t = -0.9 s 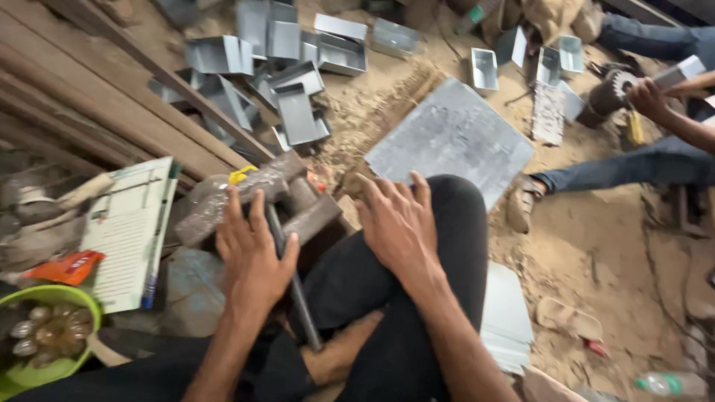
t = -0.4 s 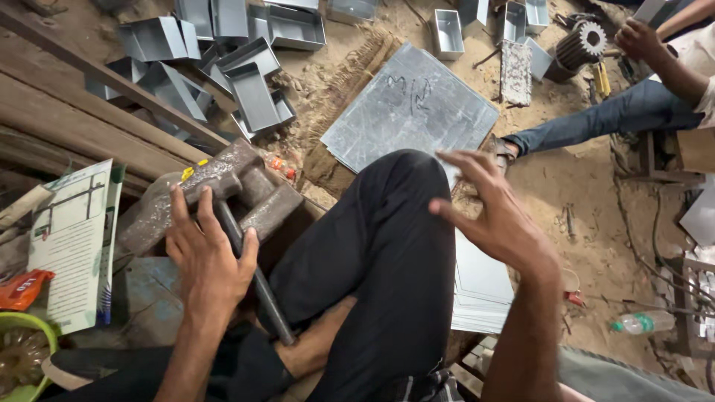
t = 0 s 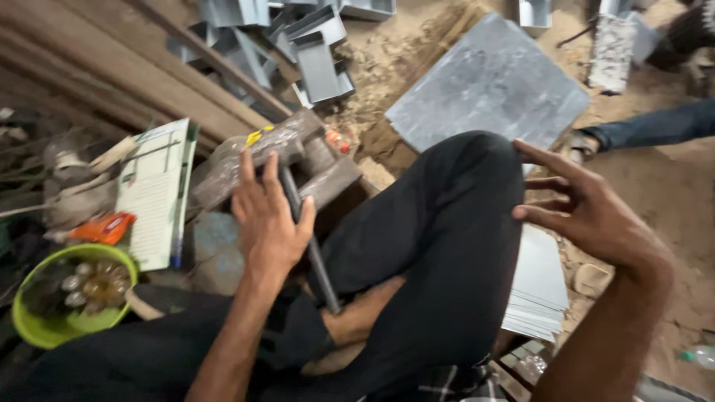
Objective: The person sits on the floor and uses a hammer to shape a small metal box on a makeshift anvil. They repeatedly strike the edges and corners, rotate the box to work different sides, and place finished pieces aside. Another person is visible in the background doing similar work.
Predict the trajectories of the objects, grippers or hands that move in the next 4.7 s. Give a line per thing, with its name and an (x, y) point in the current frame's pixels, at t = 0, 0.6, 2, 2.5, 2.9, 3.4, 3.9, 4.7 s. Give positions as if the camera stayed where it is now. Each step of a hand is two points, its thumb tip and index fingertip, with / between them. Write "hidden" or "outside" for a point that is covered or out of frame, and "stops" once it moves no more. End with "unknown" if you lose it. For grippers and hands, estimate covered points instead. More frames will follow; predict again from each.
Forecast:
small gray sheet-metal box: (317, 67) (317, 67) (317, 67) (301, 54) (287, 58) (240, 147) (187, 155) (245, 185)
left hand: (312, 200)/(269, 153) (310, 199)/(264, 151) (298, 202)/(268, 180) (304, 187)/(264, 152) (296, 154)/(237, 121) (176, 168)/(225, 137) (226, 185)/(102, 172) (256, 201)/(132, 205)
right hand: (513, 222)/(517, 146) (515, 210)/(519, 140) (315, 106)/(314, 97) (301, 71)/(302, 67) (276, 59)/(261, 25) (284, 181)/(267, 173) (277, 190)/(272, 148) (285, 209)/(262, 141)

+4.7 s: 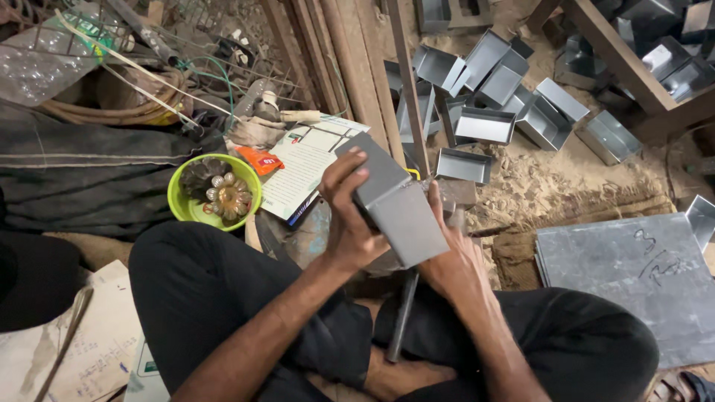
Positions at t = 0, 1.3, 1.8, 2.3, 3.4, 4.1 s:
small gray sheet-metal box: (393, 200) (434, 201) (433, 199) (442, 209) (449, 223) (418, 168)
left hand: (418, 223)/(362, 170) (438, 254)/(405, 160) (439, 250)/(403, 158) (434, 265)/(411, 163) (435, 263)/(416, 191) (415, 212)/(365, 131)
right hand: (412, 239)/(437, 182) (450, 238)/(453, 199) (451, 236)/(456, 199) (453, 240)/(454, 199) (442, 226)/(449, 182) (451, 239)/(470, 189)

